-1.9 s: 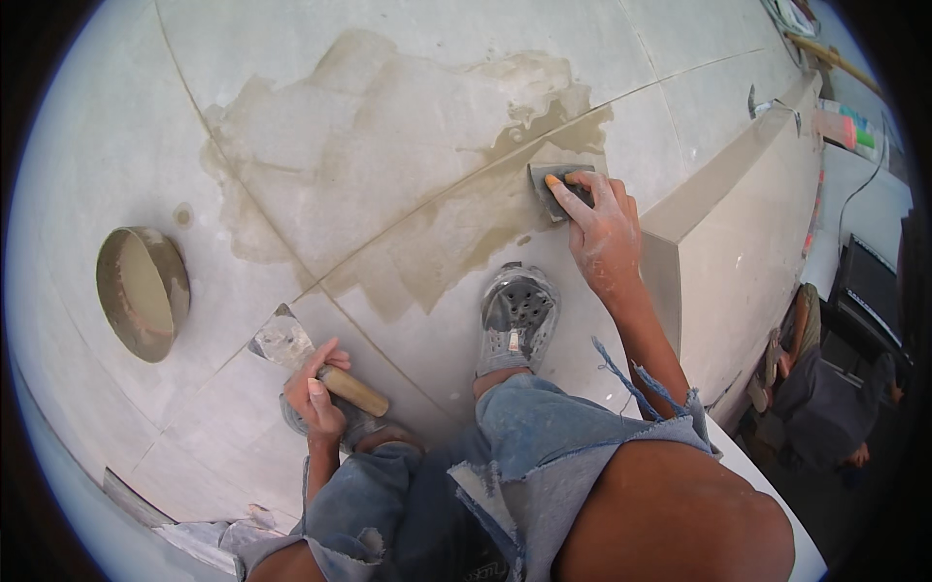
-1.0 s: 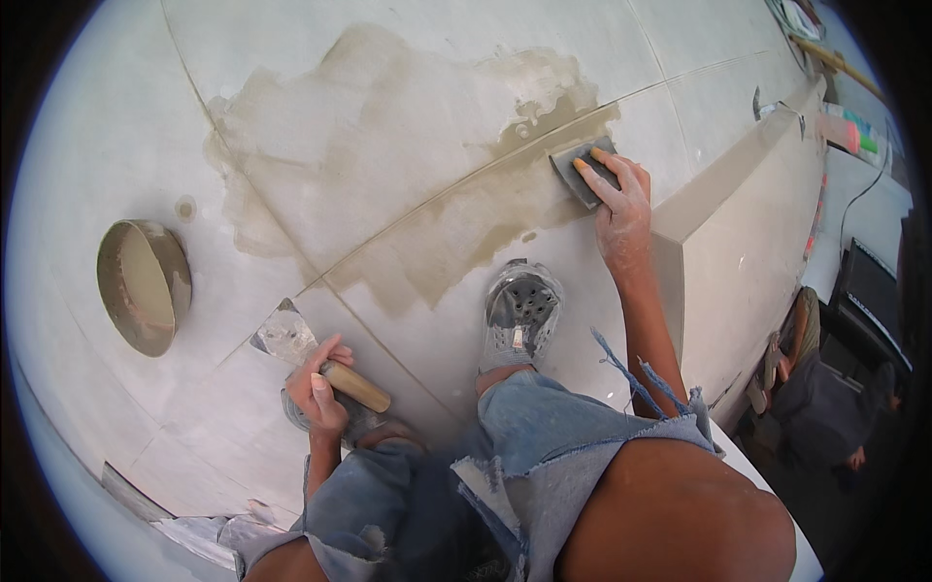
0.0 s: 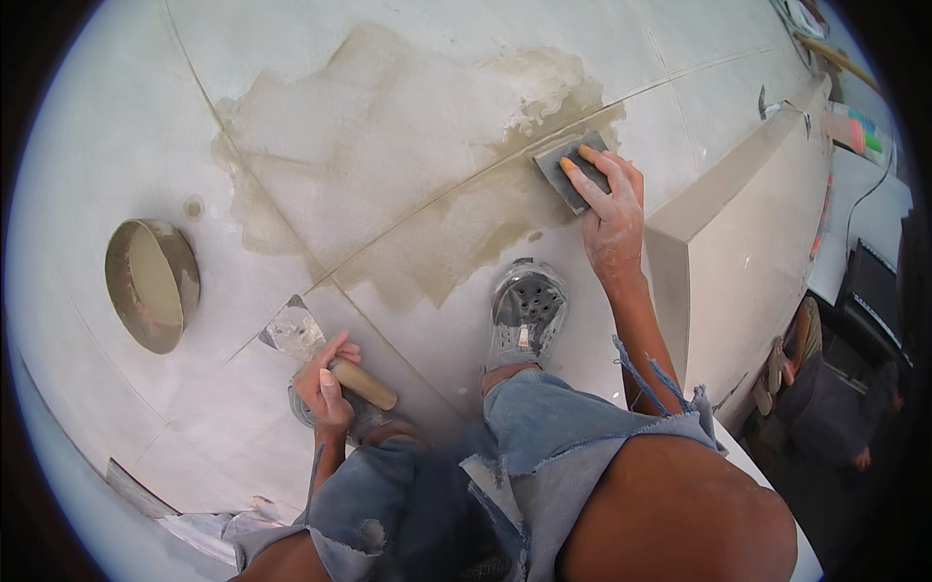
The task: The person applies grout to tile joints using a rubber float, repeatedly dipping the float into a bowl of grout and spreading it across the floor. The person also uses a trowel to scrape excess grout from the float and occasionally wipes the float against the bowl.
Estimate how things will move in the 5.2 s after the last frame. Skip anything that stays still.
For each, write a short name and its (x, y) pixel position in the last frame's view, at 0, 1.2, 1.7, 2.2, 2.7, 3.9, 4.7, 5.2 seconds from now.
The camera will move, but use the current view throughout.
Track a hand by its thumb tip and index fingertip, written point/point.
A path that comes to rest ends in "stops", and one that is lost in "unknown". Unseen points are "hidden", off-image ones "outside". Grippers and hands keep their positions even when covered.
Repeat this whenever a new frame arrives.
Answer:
dark grey rubber grout float: (574, 170) (518, 157) (453, 222) (403, 274) (551, 176) (578, 196) (588, 187) (583, 184)
right hand: (592, 198)/(562, 165) (556, 151)/(516, 143) (482, 234)/(470, 233) (459, 321)/(462, 312) (571, 203)/(554, 200) (591, 225)/(568, 191) (605, 204)/(578, 175) (604, 207)/(574, 174)

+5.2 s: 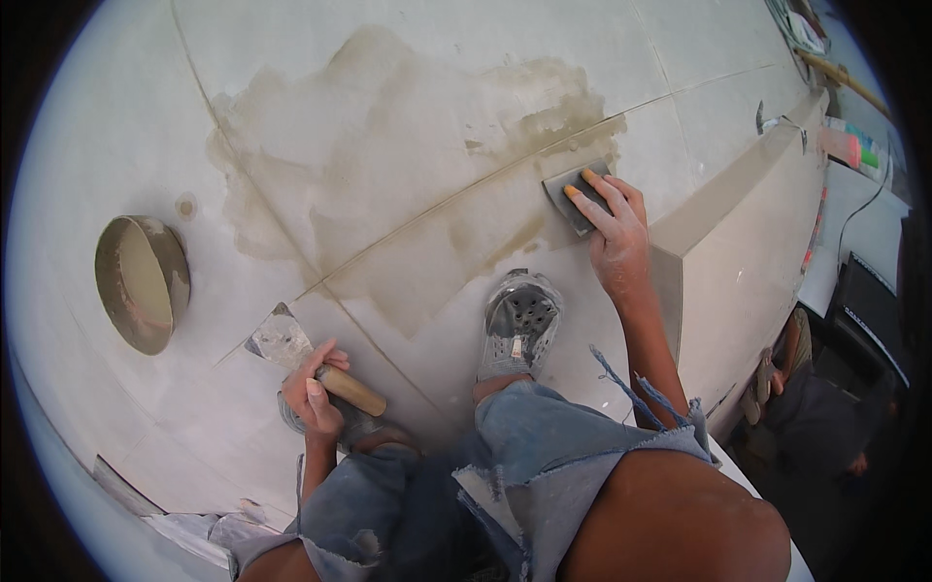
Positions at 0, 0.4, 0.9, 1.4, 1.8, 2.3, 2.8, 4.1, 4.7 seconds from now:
dark grey rubber grout float: (580, 196) (593, 191) (595, 169) (583, 156) (574, 134) (562, 124) (539, 112) (463, 169) (545, 237)
right hand: (600, 220)/(572, 186) (615, 211)/(584, 179) (623, 190)/(591, 159) (611, 180)/(578, 148) (604, 156)/(582, 132) (595, 142)/(563, 115) (572, 134)/(534, 110) (500, 175)/(470, 187) (568, 261)/(540, 237)

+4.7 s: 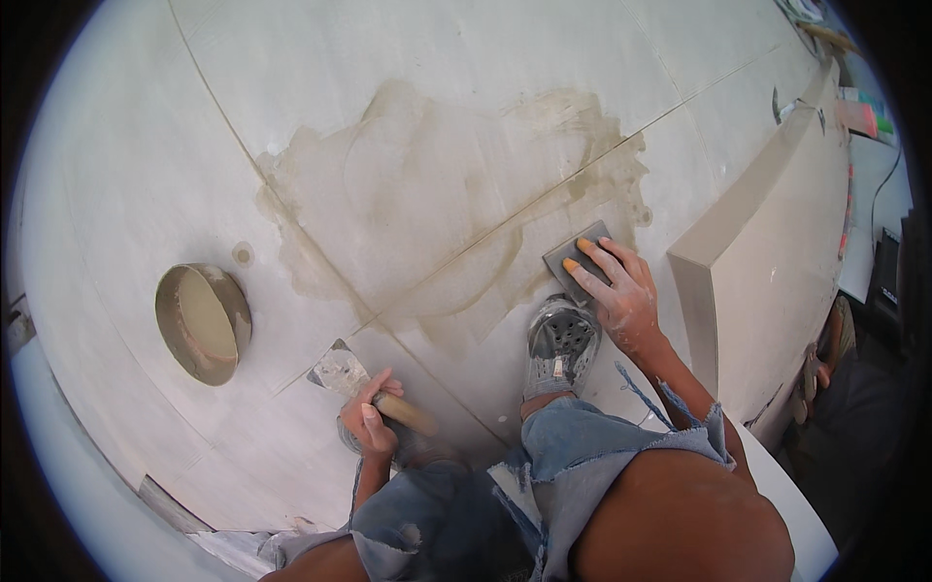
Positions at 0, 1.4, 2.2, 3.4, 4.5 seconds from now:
dark grey rubber grout float: (580, 260) (568, 179) (492, 287) (596, 232) (380, 232)
left hand: (363, 404)/(386, 370) (368, 396)/(386, 368) (362, 403)/(385, 366) (365, 401)/(386, 368) (390, 382)/(397, 358)
right hand: (602, 281)/(574, 262) (603, 192)/(580, 161) (518, 313)/(487, 276) (616, 247)/(589, 225) (411, 238)/(397, 244)

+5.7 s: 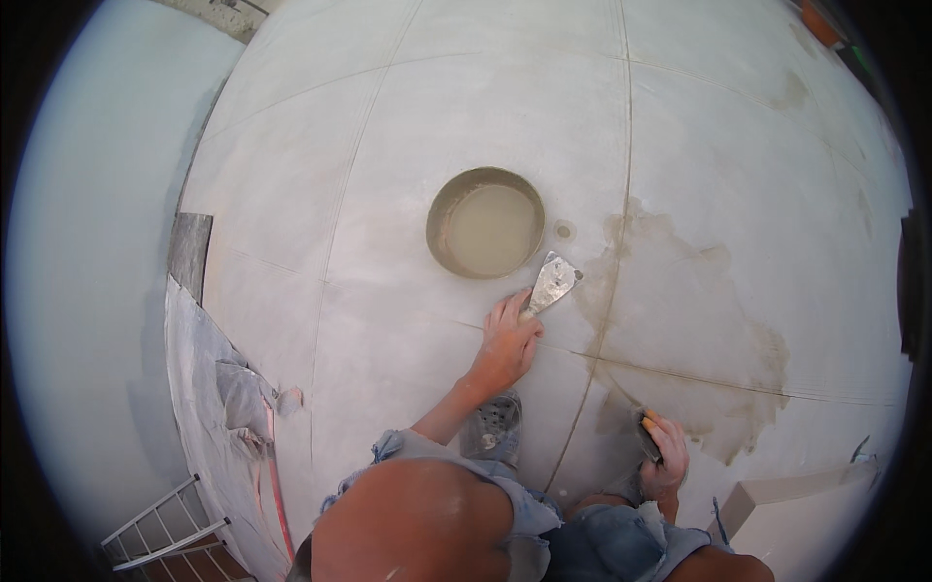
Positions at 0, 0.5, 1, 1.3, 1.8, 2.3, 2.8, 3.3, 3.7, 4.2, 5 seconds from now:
dark grey rubber grout float: (647, 434) (663, 424) (708, 419) (713, 400) (651, 369) (653, 378) (644, 387) (632, 386) (638, 383) (629, 386) (609, 403)
wooden-handled metal trowel: (529, 311) (531, 331) stops
round grout bowl: (486, 223) (484, 222) (552, 281) (630, 367) (637, 391) stops
left hand: (527, 328)/(527, 327) (451, 258)/(461, 260) (501, 316)/(519, 308) (564, 380)/(581, 369) (590, 403)/(593, 395) (586, 405)/(583, 414) (584, 410)/(578, 419) (581, 409)/(576, 416) (571, 404)/(572, 418) (568, 402)/(570, 416) (577, 401)/(578, 391)
right hand: (647, 442)/(648, 426) (668, 436)/(666, 419) (708, 426)/(712, 410) (706, 410)/(712, 387) (658, 395)/(659, 369) (651, 398)/(658, 378) (639, 403)/(648, 382) (628, 405)/(640, 383) (633, 413)/(644, 388) (632, 414)/(642, 392) (614, 425)/(622, 398)

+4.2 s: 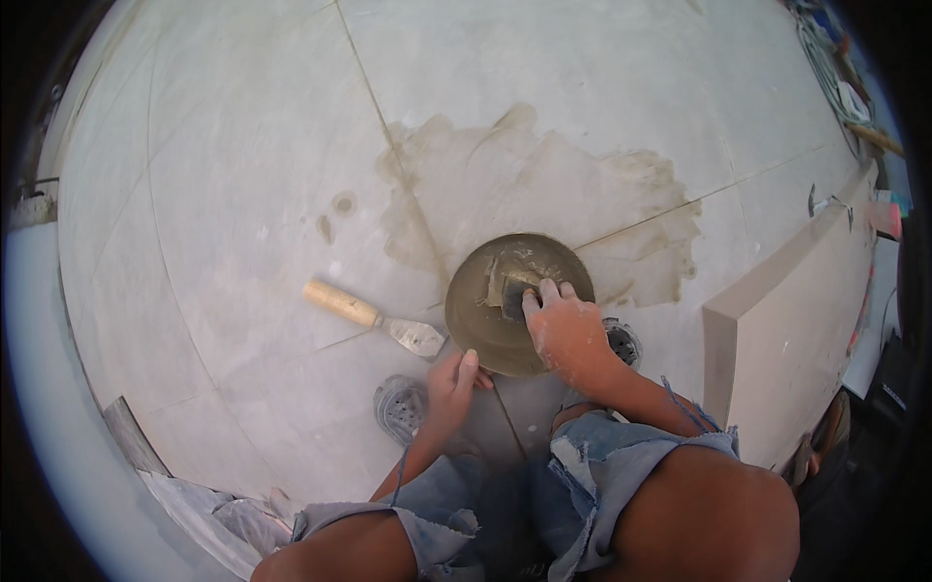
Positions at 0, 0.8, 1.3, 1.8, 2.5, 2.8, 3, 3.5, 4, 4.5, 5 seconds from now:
dark grey rubber grout float: (517, 298) (508, 326) (502, 292) (549, 306) (538, 271) (535, 260) (555, 310) (550, 327) (549, 286) (510, 294) (499, 314)
left hand: (468, 351)/(484, 358) (474, 346)/(472, 333) (468, 342)/(471, 331) (478, 324)/(474, 337) (471, 312)/(472, 322) (470, 312)/(476, 327) (470, 310)/(480, 327) (467, 312)/(482, 330) (481, 325)/(460, 297) (491, 333)/(462, 285) (485, 335)/(451, 284)
right hand: (539, 322)/(534, 295) (528, 344)/(518, 314) (536, 308)/(529, 291) (564, 282)/(562, 282) (570, 270)/(582, 264) (565, 269)/(568, 262) (587, 290)/(573, 282) (582, 316)/(574, 307) (547, 286)/(549, 261) (512, 300)/(508, 272) (507, 310)/(495, 292)

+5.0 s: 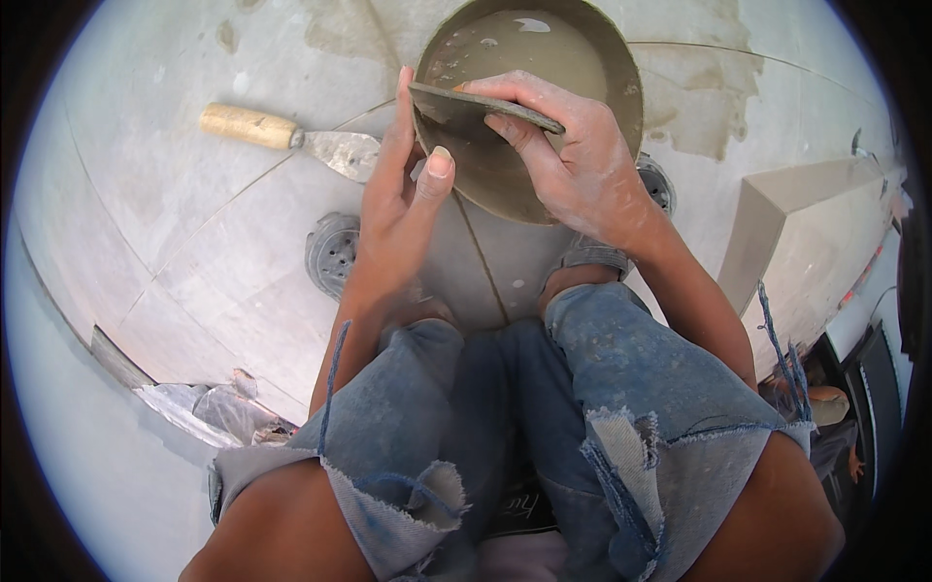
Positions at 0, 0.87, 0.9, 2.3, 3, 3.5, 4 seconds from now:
dark grey rubber grout float: (481, 116) (552, 186) (554, 183) (559, 204) (642, 123) (644, 152) (633, 120)
left hand: (454, 147)/(407, 77) (396, 130)/(394, 87) (399, 129)/(396, 88) (411, 110)/(420, 81) (414, 127)/(427, 100) (414, 139)/(419, 114) (415, 138)/(420, 118)
right hand: (494, 110)/(474, 81) (572, 170)/(523, 176) (577, 167)/(526, 173) (607, 184)/(547, 193) (660, 143)/(637, 101) (637, 186)/(638, 158) (631, 152)/(618, 126)

